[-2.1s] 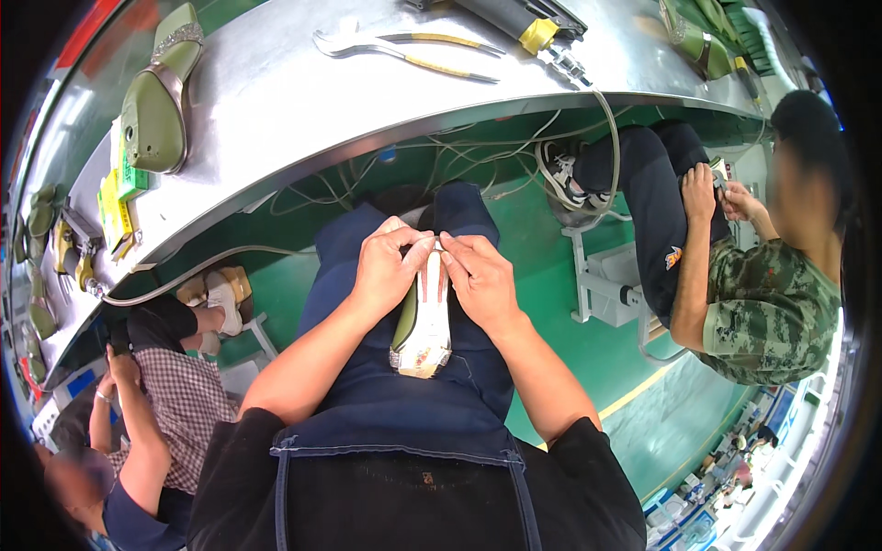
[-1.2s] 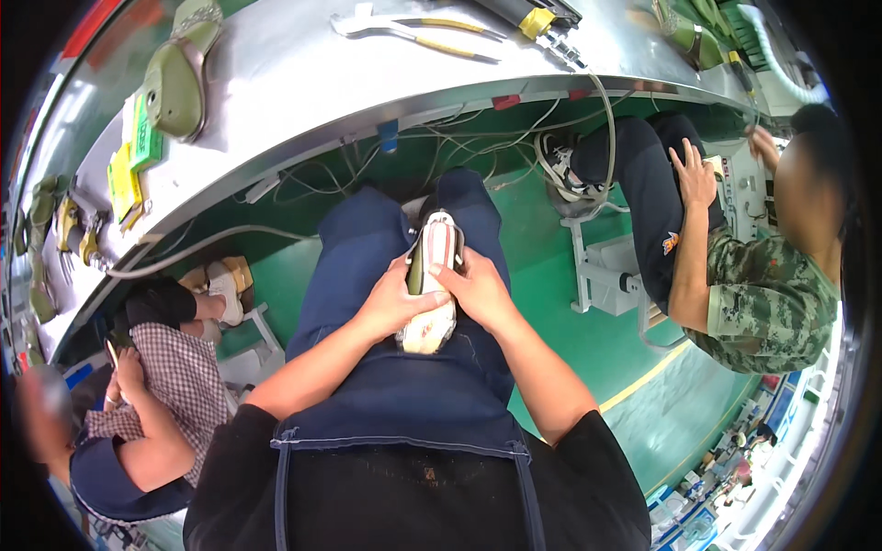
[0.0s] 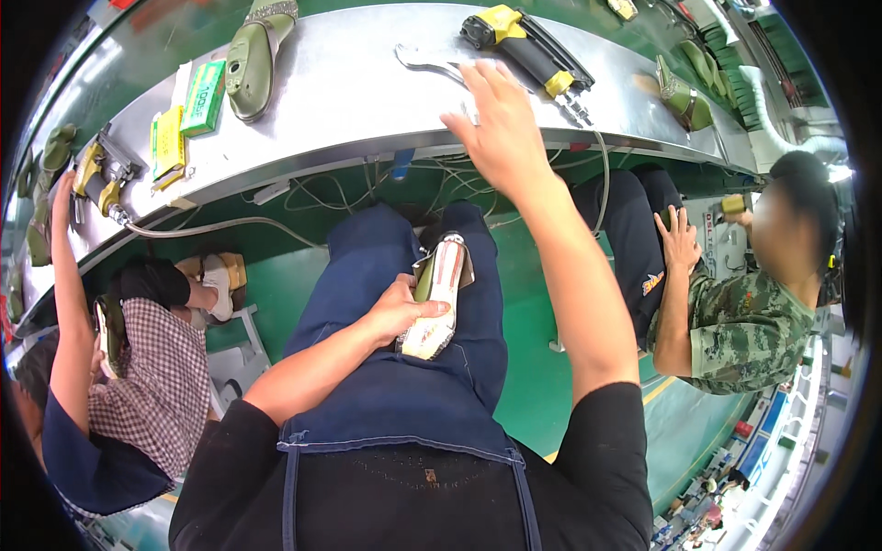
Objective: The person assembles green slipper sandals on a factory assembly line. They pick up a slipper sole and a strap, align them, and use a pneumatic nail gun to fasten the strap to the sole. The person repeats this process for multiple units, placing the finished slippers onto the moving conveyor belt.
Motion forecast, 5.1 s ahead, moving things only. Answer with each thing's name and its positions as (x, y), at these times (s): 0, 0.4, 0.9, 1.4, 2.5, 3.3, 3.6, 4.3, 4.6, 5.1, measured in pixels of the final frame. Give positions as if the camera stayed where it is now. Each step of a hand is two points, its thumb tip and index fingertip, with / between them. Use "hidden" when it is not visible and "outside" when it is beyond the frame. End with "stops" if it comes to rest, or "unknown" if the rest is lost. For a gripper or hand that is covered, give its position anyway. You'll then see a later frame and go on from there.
yellow-handled lasting pliers: (444, 67) (473, 149) (489, 302) (487, 300) (478, 302) (524, 31) (505, 20) hidden hidden hidden
yellow and black pneumatic nail gun: (526, 50) (526, 50) (526, 50) (526, 50) (526, 50) (496, 24) (495, 30) (505, 283) (505, 289) (559, 172)
left hand: (447, 305)/(424, 285) (448, 302)/(427, 283) (448, 300)/(432, 287) (449, 299)/(430, 284) (460, 263)/(438, 290) (453, 272)/(416, 279) (447, 270)/(410, 275) (451, 272)/(412, 278) (451, 272)/(412, 277) (447, 294)/(422, 276)
right hand: (444, 120)/(468, 75) (480, 179)/(490, 159) (509, 328)/(506, 311) (503, 322)/(503, 312) (492, 322)/(498, 306) (522, 60)/(533, 41) (499, 53)/(514, 24) (525, 324)/(514, 296) (523, 325)/(510, 300) (560, 221)/(557, 180)

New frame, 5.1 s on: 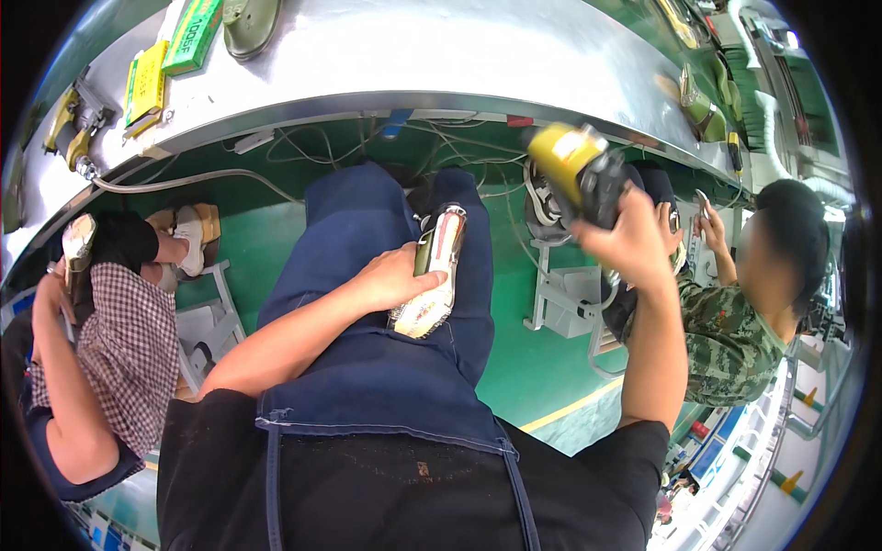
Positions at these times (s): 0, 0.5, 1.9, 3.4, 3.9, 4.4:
yellow-handled lasting pliers: hidden (549, 79) (471, 279) (468, 278) (566, 31) (535, 179)
yellow and black pneumatic nail gun: (586, 176) (562, 42) (562, 42) (562, 42) (550, 34) (524, 220)
left hand: (443, 274)/(416, 251) (432, 275)/(418, 229) (458, 198)/(473, 225) (438, 252)/(430, 250) (438, 256)/(418, 250) (439, 259)/(416, 254)
right hand: (577, 224)/(580, 182) (542, 114)/(554, 96) (477, 304)/(478, 286) (490, 298)/(488, 282) (566, 55)/(584, 28) (516, 267)/(514, 232)

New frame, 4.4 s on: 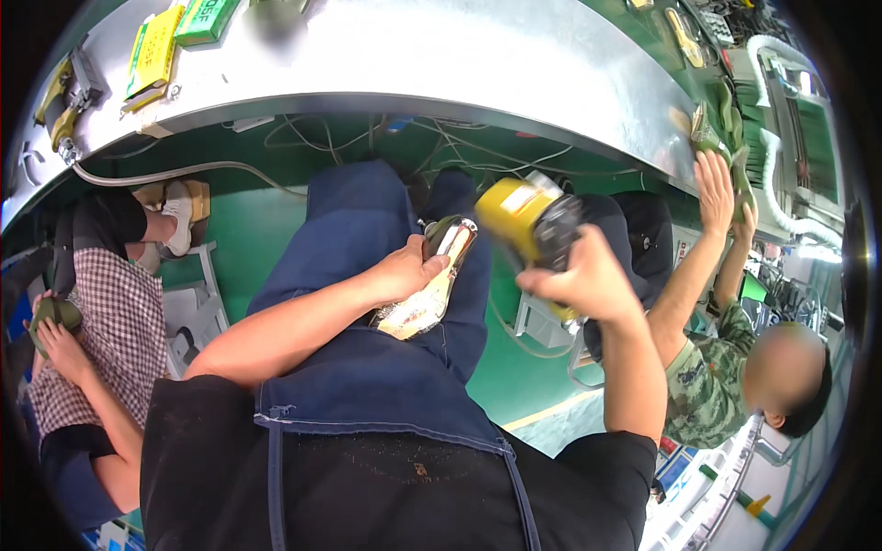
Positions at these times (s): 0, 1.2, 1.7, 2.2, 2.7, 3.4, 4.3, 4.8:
green shoe last with glitter-band sandal: (427, 281) (429, 278) (441, 254) (441, 299) (441, 338) (452, 350) (436, 352) (442, 320)
yellow-handled lasting pliers: (554, 196) (589, 33) (518, 47) (532, 75) stops
yellow and black pneumatic nail gun: (537, 231) (572, 51) (595, 56) stops
left hand: (446, 258)/(423, 250) (459, 280)/(436, 253) (445, 301)/(430, 209) (452, 284)/(467, 215) (442, 321)/(474, 267) (452, 332)/(481, 288) (434, 353)/(458, 300) (409, 372)/(412, 371)
right hand: (527, 275)/(528, 242) (571, 68)/(600, 55) (507, 80)/(518, 55) (441, 370)/(472, 375) (442, 391)/(463, 408) (450, 402)/(475, 416) (395, 365)/(482, 317) (397, 324)/(490, 270)

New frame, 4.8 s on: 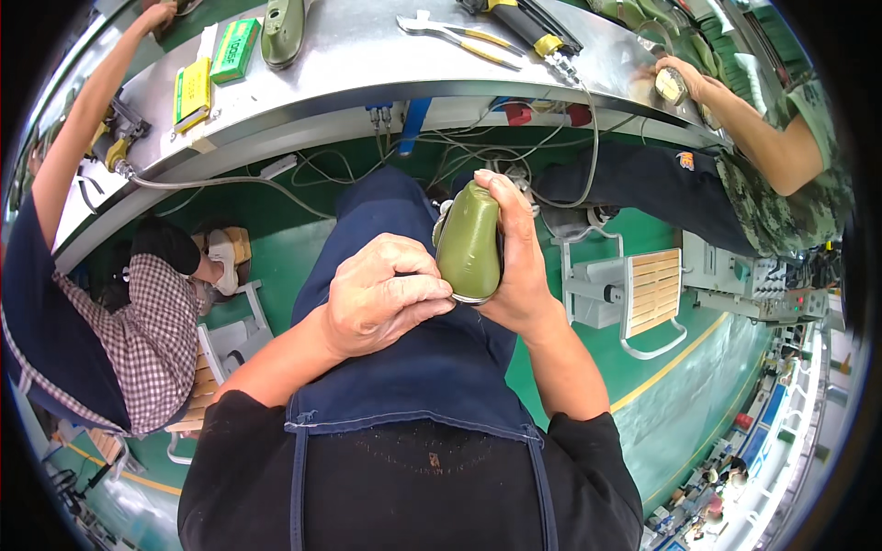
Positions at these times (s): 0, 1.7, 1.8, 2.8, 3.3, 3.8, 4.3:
green shoe last with glitter-band sandal: (469, 244) (410, 248) (410, 249) (366, 143) outside outside outside
green shoe last with glitter-band sandal: (283, 30) (283, 30) (283, 30) (283, 30) outside outside outside
left hand: (450, 306)/(448, 288) (409, 269)/(384, 218) (411, 273)/(379, 213) (374, 157)/(411, 118) (296, 11)/outside outside outside
right hand: (434, 271)/(492, 180) (401, 272)/(423, 198) (401, 278)/(428, 196) (378, 226)/(395, 131) outside outside outside

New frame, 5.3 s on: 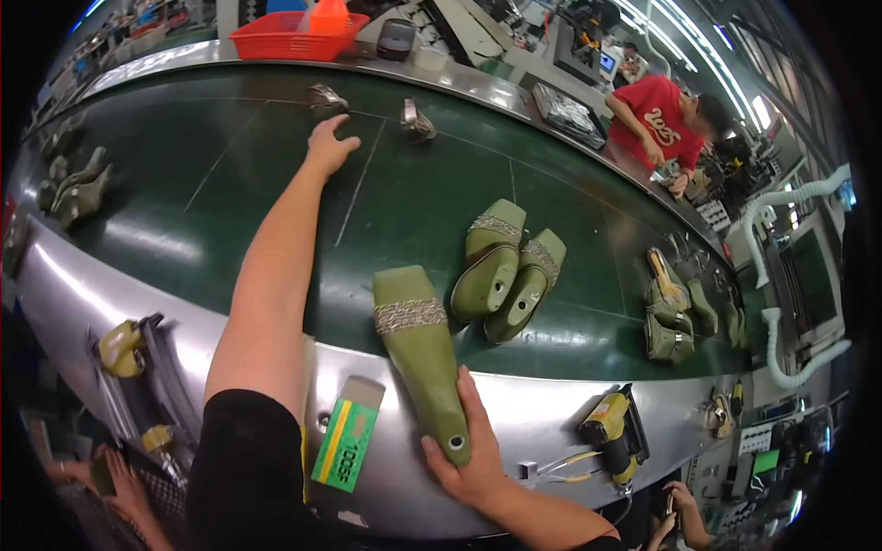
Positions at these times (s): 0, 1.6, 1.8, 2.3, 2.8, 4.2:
green shoe last with glitter-band sandal: (422, 362) (459, 459) (473, 519) (473, 519) (473, 519) (465, 517)
metallic strap loop: (327, 101) (375, 320) (394, 451) (298, 445) (260, 344) (349, 422)
metallic strap loop: (416, 121) (411, 332) (439, 459) (454, 476) (459, 478) (496, 474)
left hand: (358, 145)/(347, 119) (401, 427)/(413, 403) outside/(430, 538) (272, 518)/(285, 503) (236, 391)/(227, 363) (447, 498)/(510, 475)
right hand: (426, 440)/(465, 379) (452, 513)/(496, 466) outside/(554, 524) (506, 536)/(486, 511) (503, 526)/(492, 520) (506, 540)/(497, 539)

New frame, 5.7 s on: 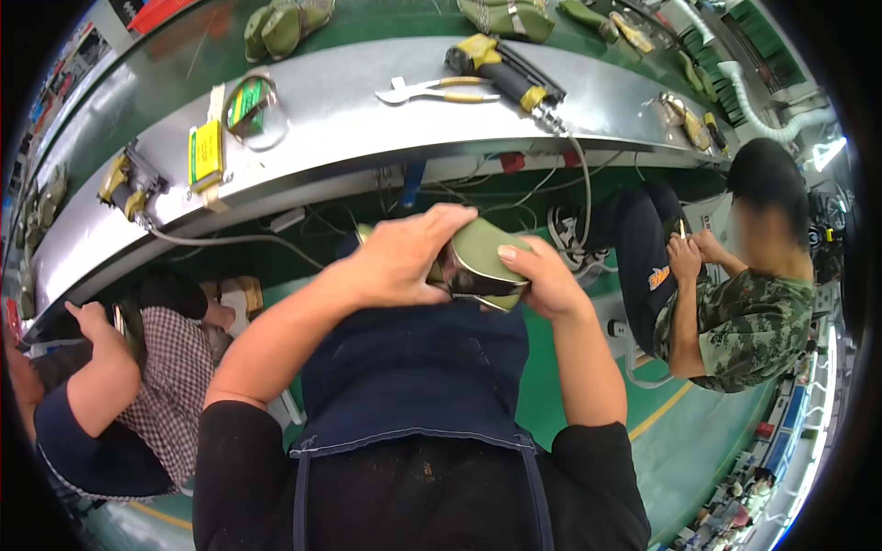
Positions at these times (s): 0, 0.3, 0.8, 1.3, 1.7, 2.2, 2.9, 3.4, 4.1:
green shoe last with glitter-band sandal: (462, 259) (458, 307) (447, 300) (447, 298) (446, 297) (449, 300) (450, 298) (452, 298) (454, 291)
metallic strap loop: (475, 278) (462, 266) (444, 257) (454, 240) (457, 239) (458, 242) (462, 240) (462, 241) (460, 248)
left hand: (443, 294)/(473, 212) (473, 307)/(459, 295) (457, 283)/(451, 287) (454, 242)/(459, 237) (451, 246)/(454, 233) (457, 247)/(461, 234) (460, 242)/(459, 237) (463, 242)/(463, 238) (471, 299)/(458, 280)
right hand: (501, 249)/(476, 250) (475, 275)/(475, 268) (462, 257)/(458, 270) (466, 251)/(467, 244) (467, 250)/(469, 238) (474, 250)/(472, 237) (474, 245)/(469, 234) (469, 244)/(469, 241) (456, 275)/(446, 280)

